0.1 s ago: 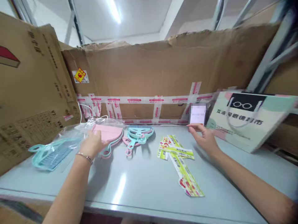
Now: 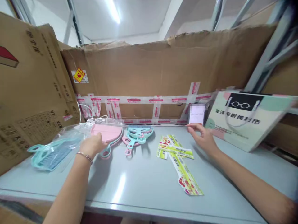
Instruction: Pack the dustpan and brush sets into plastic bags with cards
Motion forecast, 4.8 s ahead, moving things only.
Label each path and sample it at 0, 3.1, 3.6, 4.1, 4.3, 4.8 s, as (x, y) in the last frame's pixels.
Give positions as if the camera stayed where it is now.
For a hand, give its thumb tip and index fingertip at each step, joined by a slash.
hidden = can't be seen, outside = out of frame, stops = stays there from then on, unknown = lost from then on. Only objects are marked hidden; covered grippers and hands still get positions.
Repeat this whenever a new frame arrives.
pink dustpan: (108, 133) (125, 118) (124, 119) (122, 114) (123, 115) (136, 132)
pink brush with white bristles: (133, 142) (133, 142) (135, 128) (137, 117) (155, 109) (168, 124)
teal brush with blue bristles: (139, 133) (188, 142) (185, 140) stops
left hand: (107, 143)/(101, 139) (114, 121)/(113, 117) (114, 120)/(113, 118) (110, 118)/(109, 113) (112, 118)/(111, 112) (127, 128)/(127, 125)
right hand: (189, 128)/(187, 128) (204, 153)/(193, 152) unknown

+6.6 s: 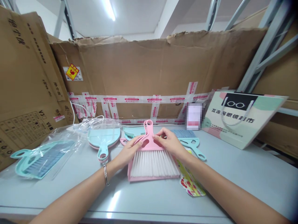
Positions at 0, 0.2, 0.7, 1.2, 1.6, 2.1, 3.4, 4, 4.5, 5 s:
pink dustpan: (151, 158) (151, 157) (151, 157) (148, 161) (149, 162) (148, 164) (144, 138) (144, 138) (146, 141) (146, 140)
pink brush with white bristles: (152, 153) (151, 152) (152, 152) (148, 157) (149, 159) (147, 161) (144, 136) (144, 134) stops
green and yellow printed card: hidden hidden hidden hidden hidden hidden (180, 137) (152, 151) (150, 146) (149, 146)
left hand: (144, 141)/(148, 136) (143, 140)/(147, 135) (144, 140)/(148, 135) (146, 137)/(149, 141) (146, 139)/(145, 146) (147, 141)/(144, 149) (135, 130)/(136, 130) (135, 131)/(139, 130) (140, 137)/(140, 132) (142, 144)/(140, 133)
right hand: (153, 135)/(158, 138) (151, 135)/(157, 134) (151, 135)/(150, 138) (148, 138)/(146, 140) (147, 136)/(146, 138) (146, 138)/(145, 141) (183, 139)/(185, 139) (156, 146)/(159, 147) (155, 143)/(158, 144) (153, 142)/(159, 142)

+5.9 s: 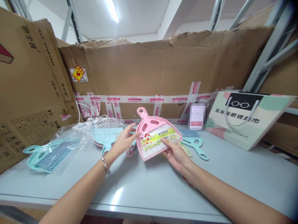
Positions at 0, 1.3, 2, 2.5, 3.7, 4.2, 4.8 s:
pink dustpan: (156, 136) (148, 154) (151, 154) (154, 148) (160, 142) (156, 139) (152, 139)
pink brush with white bristles: (154, 131) (144, 148) (146, 144) (150, 140) (157, 134) (154, 132) (151, 132)
green and yellow printed card: (158, 138) (153, 153) (159, 155) (158, 149) (161, 142) (158, 140) (154, 138)
clear plastic bag: hidden (122, 118) (131, 99) (140, 120) (155, 131) (154, 131) (151, 132)
left hand: (140, 131)/(138, 125) (129, 126)/(130, 127) (122, 127)/(124, 125) (129, 132)/(132, 127) (144, 136)/(135, 117) (152, 143)/(147, 131) (147, 143)/(143, 131)
right hand: (161, 139)/(163, 135) (157, 149)/(155, 143) (164, 148)/(158, 144) (163, 147)/(159, 144) (165, 142)/(165, 137) (167, 139)/(167, 135) (165, 137)/(167, 133)

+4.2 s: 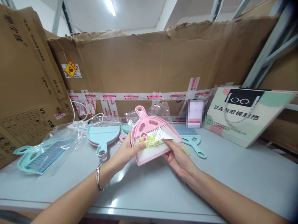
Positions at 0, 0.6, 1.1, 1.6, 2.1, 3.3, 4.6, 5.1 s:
pink dustpan: (153, 138) (148, 138) (146, 137) (148, 128) (149, 127) (148, 123) hidden hidden
pink brush with white bristles: (150, 131) (146, 131) (144, 131) (147, 124) (148, 123) (148, 119) hidden hidden
green and yellow printed card: (154, 139) (149, 137) (146, 133) (150, 132) (154, 134) (151, 134) hidden hidden
clear plastic bag: (151, 129) (147, 131) (145, 134) (148, 132) (149, 131) (149, 127) hidden hidden
left hand: (147, 143)/(143, 130) (143, 142)/(140, 129) (137, 135)/(138, 134) (138, 138)/(139, 136) (136, 148)/(133, 118) (135, 135)/(120, 117) (114, 122)/(115, 117) (103, 123)/(106, 121)
right hand: (163, 138)/(164, 134) (162, 136)/(165, 131) (162, 146)/(157, 137) (162, 138)/(163, 136) (164, 134)/(166, 138) (167, 134)/(178, 119) unknown

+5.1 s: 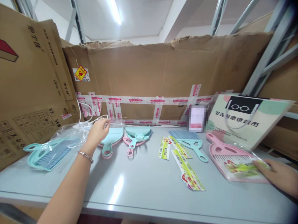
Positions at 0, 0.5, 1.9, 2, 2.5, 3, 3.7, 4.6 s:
teal brush with blue bristles: (189, 141) (189, 141) (189, 141) (189, 141) (189, 141) (186, 140) hidden (151, 144)
teal dustpan: (112, 135) (110, 136) (148, 171) (144, 168) (140, 147) (140, 146) (139, 145) (136, 155)
left hand: (109, 124)/(111, 122) (112, 132)/(110, 131) (130, 147)/(128, 146) (130, 136)/(133, 131) (136, 133)/(138, 129) (133, 130)/(136, 126) (133, 129)/(134, 126) (139, 132)/(142, 136)

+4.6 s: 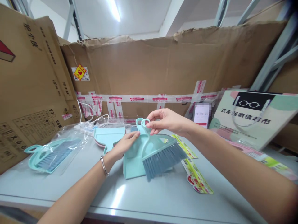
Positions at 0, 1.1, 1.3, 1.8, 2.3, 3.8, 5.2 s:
teal brush with blue bristles: (161, 152) (172, 157) (170, 158) (165, 161) (160, 155) (154, 134) (166, 123)
teal dustpan: (139, 157) (166, 161) (165, 162) (162, 164) (157, 158) (155, 138) (167, 129)
green and yellow printed card: (197, 178) (197, 178) (197, 178) (197, 178) (197, 178) (159, 149) (172, 131)
left hand: (142, 133)/(145, 136) (162, 137)/(164, 141) (159, 136)/(161, 143) (157, 137)/(152, 146) (152, 133)/(149, 143) (152, 135)/(151, 132) unknown
right hand: (143, 127)/(146, 125) (164, 133)/(158, 135) (162, 134)/(158, 136) (156, 136)/(156, 139) (171, 130)/(168, 129) (164, 137)/(169, 139) (174, 130)/(176, 128)

